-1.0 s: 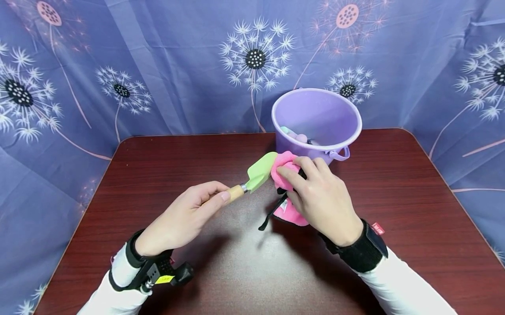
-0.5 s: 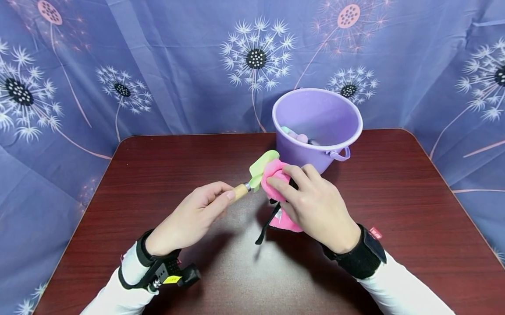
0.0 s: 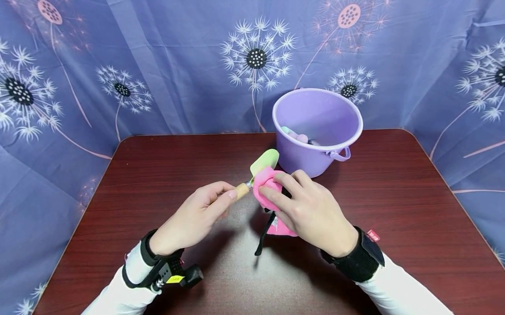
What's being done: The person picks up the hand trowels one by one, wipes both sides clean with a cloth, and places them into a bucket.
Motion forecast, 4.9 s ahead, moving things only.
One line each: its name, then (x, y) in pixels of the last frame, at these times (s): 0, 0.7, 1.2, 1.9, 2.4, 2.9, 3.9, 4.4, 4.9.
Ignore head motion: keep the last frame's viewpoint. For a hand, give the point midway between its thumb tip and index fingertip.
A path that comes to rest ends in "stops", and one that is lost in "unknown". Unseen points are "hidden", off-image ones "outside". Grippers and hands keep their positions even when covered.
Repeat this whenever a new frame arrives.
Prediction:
pink cloth with black loop: (273, 200) (274, 201) (284, 190) (290, 184) (288, 186) (279, 194) (269, 206) (269, 207) (275, 199)
right hand: (269, 197) (270, 196) (280, 185) (290, 175) (286, 178) (277, 188) (269, 201) (268, 199) (274, 190)

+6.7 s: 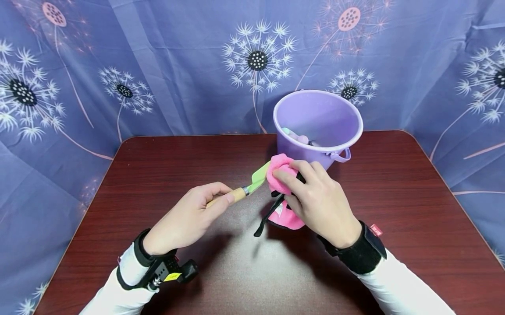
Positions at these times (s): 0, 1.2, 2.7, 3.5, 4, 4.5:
green hand trowel with wooden handle: (249, 189) (252, 183) (248, 138) (279, 108) (293, 109) (298, 116)
pink cloth with black loop: (285, 190) (271, 207) (277, 214) stops
left hand: (239, 200) (240, 198) (240, 149) (268, 116) (287, 114) (294, 114)
right hand: (284, 181) (269, 202) (275, 207) stops

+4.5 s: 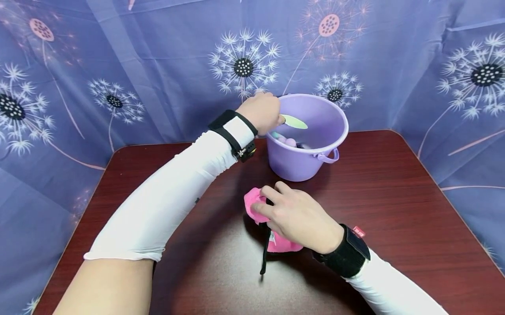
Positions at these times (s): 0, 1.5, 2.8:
green hand trowel with wooden handle: (284, 120) hidden (280, 139)
pink cloth with black loop: (266, 220) (266, 221) (255, 220)
left hand: (280, 118) (283, 130) (249, 113)
right hand: (264, 213) (264, 213) (254, 207)

